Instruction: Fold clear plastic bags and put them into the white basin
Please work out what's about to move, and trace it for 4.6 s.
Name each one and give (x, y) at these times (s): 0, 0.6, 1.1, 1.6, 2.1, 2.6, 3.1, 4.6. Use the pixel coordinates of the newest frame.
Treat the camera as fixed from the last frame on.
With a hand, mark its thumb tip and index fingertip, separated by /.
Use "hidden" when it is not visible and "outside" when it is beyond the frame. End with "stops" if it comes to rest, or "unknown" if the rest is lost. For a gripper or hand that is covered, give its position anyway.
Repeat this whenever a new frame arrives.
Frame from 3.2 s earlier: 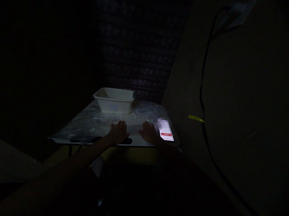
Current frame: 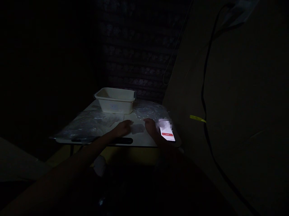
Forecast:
folded clear plastic bag: (138, 128) (137, 130) (137, 131) (137, 130) (135, 127) (133, 125) (134, 118) (129, 110)
left hand: (132, 129)/(133, 123) (141, 143)/(139, 127) unknown
right hand: (144, 123)/(141, 120) (135, 133)/(134, 126) (135, 134)/(134, 127) (138, 128)/(135, 126) (140, 124)/(140, 125) (137, 120)/(137, 120) (137, 120)/(137, 120) (135, 111)/(133, 111)

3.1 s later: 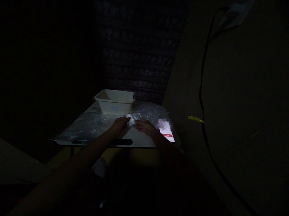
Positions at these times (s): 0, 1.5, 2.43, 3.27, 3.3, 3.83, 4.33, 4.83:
folded clear plastic bag: (134, 119) (129, 112) (122, 111) (121, 110) (121, 110) hidden hidden hidden
left hand: (132, 119)/(129, 121) (112, 118)/(113, 118) (115, 122)/(115, 122) (113, 119)/(114, 119) (113, 118)/(114, 118) (115, 115)/(116, 105) (117, 117)/(118, 108) (120, 120)/(120, 114)
right hand: (136, 121)/(137, 121) (135, 112)/(133, 112) (126, 107)/(125, 106) (125, 108)/(121, 107) (126, 106)/(121, 105) (152, 112)/(147, 110) (161, 118)/(159, 118) (166, 122)/(163, 121)

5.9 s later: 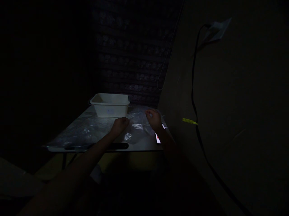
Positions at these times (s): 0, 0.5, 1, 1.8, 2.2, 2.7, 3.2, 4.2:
clear plastic bag: (136, 127) (130, 127) (125, 130) (128, 133) (124, 135) stops
left hand: (128, 121)/(129, 123) (124, 118)/(124, 119) (122, 118)/(120, 123) (121, 126)/(119, 130) (119, 124)/(115, 127) (128, 131)/(128, 126) (132, 144)/(131, 134) (117, 127)/(120, 121)
right hand: (147, 113)/(144, 113) (140, 120)/(141, 114) (137, 122)/(137, 122) unknown

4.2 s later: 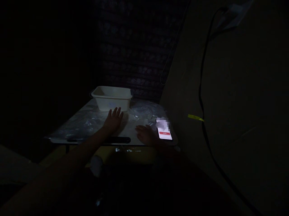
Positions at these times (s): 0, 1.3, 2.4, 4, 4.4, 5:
right hand: (137, 136)/(134, 131) (134, 121)/(132, 123) (133, 119)/(132, 118) (150, 125)/(147, 121) (150, 122)/(149, 122) (139, 118)/(138, 116)

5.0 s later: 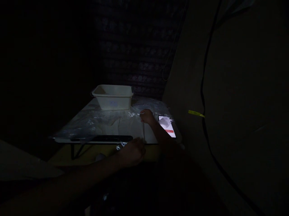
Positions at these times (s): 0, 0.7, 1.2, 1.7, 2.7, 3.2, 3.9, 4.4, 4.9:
left hand: (144, 154)/(143, 152) (137, 133)/(138, 126) (120, 125)/(120, 126) unknown
right hand: (140, 116)/(139, 114) (142, 123)/(141, 120) (140, 124)/(136, 123) (139, 125)/(135, 124) (128, 119)/(129, 120) (131, 121)/(131, 118) (132, 123)/(131, 119) (126, 130)/(128, 123) (140, 120)/(137, 116)

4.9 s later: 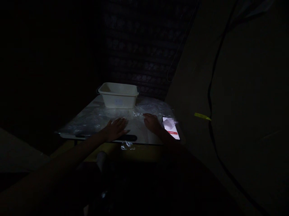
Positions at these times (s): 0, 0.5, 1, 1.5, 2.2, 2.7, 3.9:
left hand: (126, 133)/(128, 122) (127, 141)/(135, 137) (127, 144)/(134, 136) (124, 138)/(128, 134) (124, 129)/(126, 131) (125, 128)/(125, 129) (138, 131)/(139, 122)
right hand: (144, 120)/(141, 116) (154, 142)/(146, 131) (145, 138)/(141, 137) (146, 132)/(143, 134) (149, 130)/(147, 133) (148, 128)/(147, 129) (134, 125)/(132, 119)

